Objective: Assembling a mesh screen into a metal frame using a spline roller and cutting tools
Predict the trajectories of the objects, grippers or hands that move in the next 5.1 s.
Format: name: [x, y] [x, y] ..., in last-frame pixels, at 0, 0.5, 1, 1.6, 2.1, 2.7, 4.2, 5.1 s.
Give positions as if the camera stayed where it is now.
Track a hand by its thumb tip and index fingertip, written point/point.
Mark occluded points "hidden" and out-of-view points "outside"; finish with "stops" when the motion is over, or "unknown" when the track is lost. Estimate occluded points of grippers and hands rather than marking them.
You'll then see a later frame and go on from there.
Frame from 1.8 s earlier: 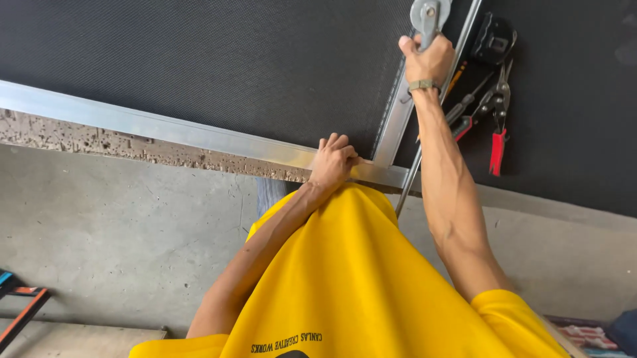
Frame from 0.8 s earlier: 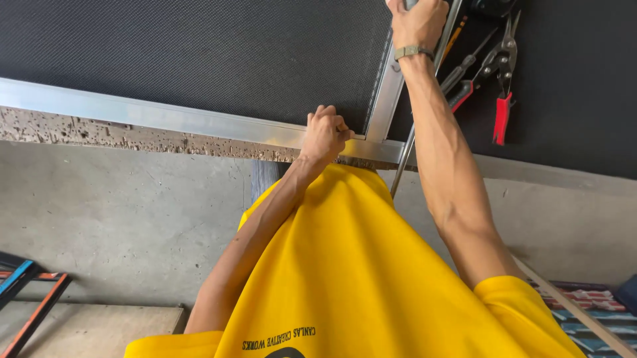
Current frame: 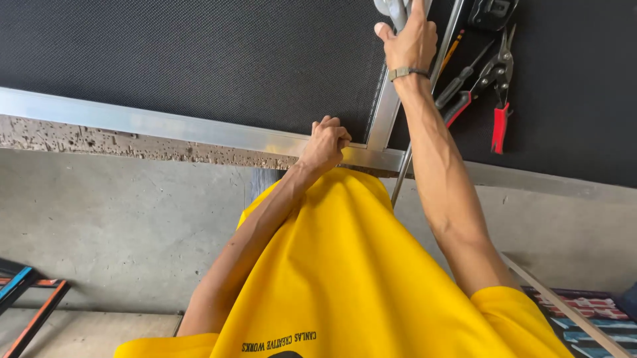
grey spline roller: [398, 17] [398, 19] [397, 43] [395, 79] [388, 79] [390, 80] [377, 81] [351, 68]
left hand: [340, 141]/[347, 143] [345, 141]/[348, 139] [337, 152]/[349, 135] [340, 151]/[348, 135] [340, 152]/[347, 136] [342, 152]/[349, 135] [331, 157]/[328, 133] [272, 149]/[261, 122]

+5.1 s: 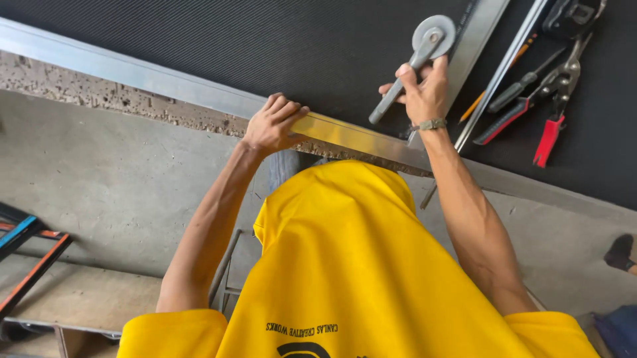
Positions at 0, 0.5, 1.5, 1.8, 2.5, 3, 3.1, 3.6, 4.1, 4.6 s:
grey spline roller: [414, 63] [378, 47] [273, 25] [269, 26] [194, 5] outside outside outside outside outside
left hand: [313, 135]/[308, 107] [284, 130]/[278, 98] [202, 109]/[186, 78] [170, 95]/[147, 67] [140, 90]/[126, 52] [36, 53]/outside [36, 55]/[6, 17] outside outside outside
right hand: [403, 68]/[418, 62] [368, 48]/[382, 41] [260, 35]/[284, 25] [253, 26]/[279, 18] [184, 10]/outside outside outside outside outside outside

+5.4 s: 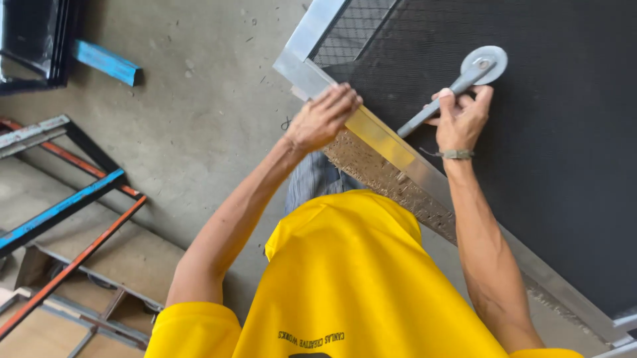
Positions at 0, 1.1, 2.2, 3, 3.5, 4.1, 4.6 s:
grey spline roller: [458, 87] [348, 5] [470, 61] [443, 25] outside outside [401, 11]
left hand: [356, 127]/[361, 104] [329, 103]/[342, 87] [342, 118]/[349, 88] [332, 116]/[346, 92] [331, 109]/[342, 96] [328, 100]/[333, 87] [328, 114]/[340, 92]
right hand: [444, 91]/[463, 84] [319, 31]/[359, 16] [469, 56]/[477, 58] [442, 19]/[457, 23] outside outside [399, 10]/[415, 14]

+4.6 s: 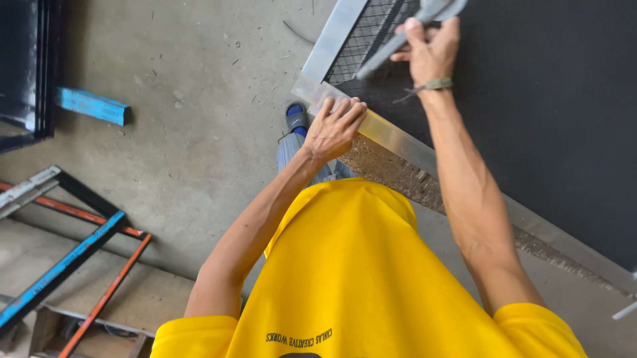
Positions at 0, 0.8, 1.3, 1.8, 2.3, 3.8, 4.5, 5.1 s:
grey spline roller: [416, 24] [528, 126] [556, 224] [508, 287] [576, 319] outside outside hidden
long thin aluminum strip: [626, 310] [626, 310] [626, 310] [626, 310] [626, 310] outside outside [627, 134]
left hand: [351, 126]/[363, 104] [434, 178]/[446, 153] [441, 145]/[449, 104] [452, 94]/[459, 42] [562, 188]/[590, 151] [630, 216]/outside [588, 218]/[607, 205] [520, 206]/[512, 181]
right hand: [411, 22]/[426, 23] [521, 129]/[538, 122] [555, 218]/[555, 225] [515, 285]/[510, 283] [580, 317]/[581, 315] outside outside [564, 255]/[549, 236]

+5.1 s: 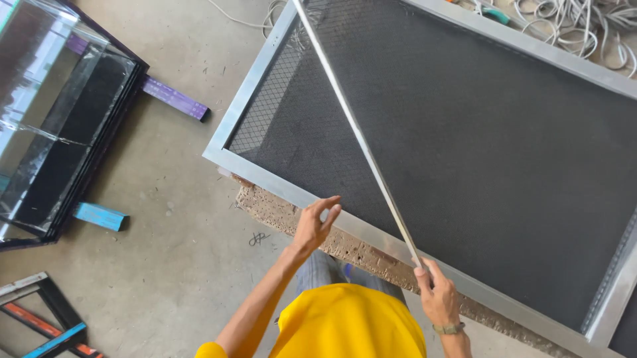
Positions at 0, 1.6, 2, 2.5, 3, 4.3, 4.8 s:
long thin aluminum strip: [356, 131] [349, 69] [447, 86] [458, 85] [463, 42] [545, 61] [551, 63]
left hand: [341, 207]/[341, 194] outside/[328, 9] [414, 23]/[410, 22] [371, 24]/[351, 5] [364, 5]/outside [504, 36]/[501, 42] [511, 37]/[510, 43]
right hand: [419, 268]/[414, 259] [352, 164]/[368, 147] [528, 235]/[530, 229] [605, 177]/[603, 177] [617, 120]/[608, 115] [627, 98]/outside outside

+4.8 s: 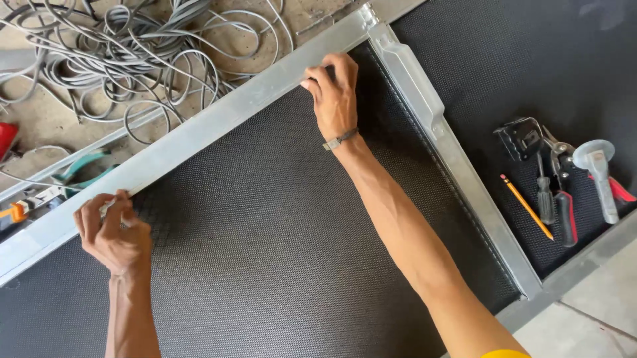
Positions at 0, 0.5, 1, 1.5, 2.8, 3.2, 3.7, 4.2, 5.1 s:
long thin aluminum strip: [189, 156] [181, 158] [192, 159] [205, 141] [135, 187] [134, 187] [116, 203] [80, 223] [38, 252]
left hand: [116, 194]/[127, 199] [266, 106]/[264, 105] [266, 110]/[257, 103] [309, 78]/[285, 53] [210, 141]/[181, 120] [143, 187]/[104, 167] [143, 187]/[111, 171] [72, 232]/[26, 219] outside
right hand: [303, 78]/[308, 75] [306, 77]/[311, 73] [342, 57]/[337, 22] [340, 55]/[349, 39] [248, 101]/[246, 73] [209, 130]/[209, 105] [129, 188]/[123, 162] [84, 221]/[75, 190] outside

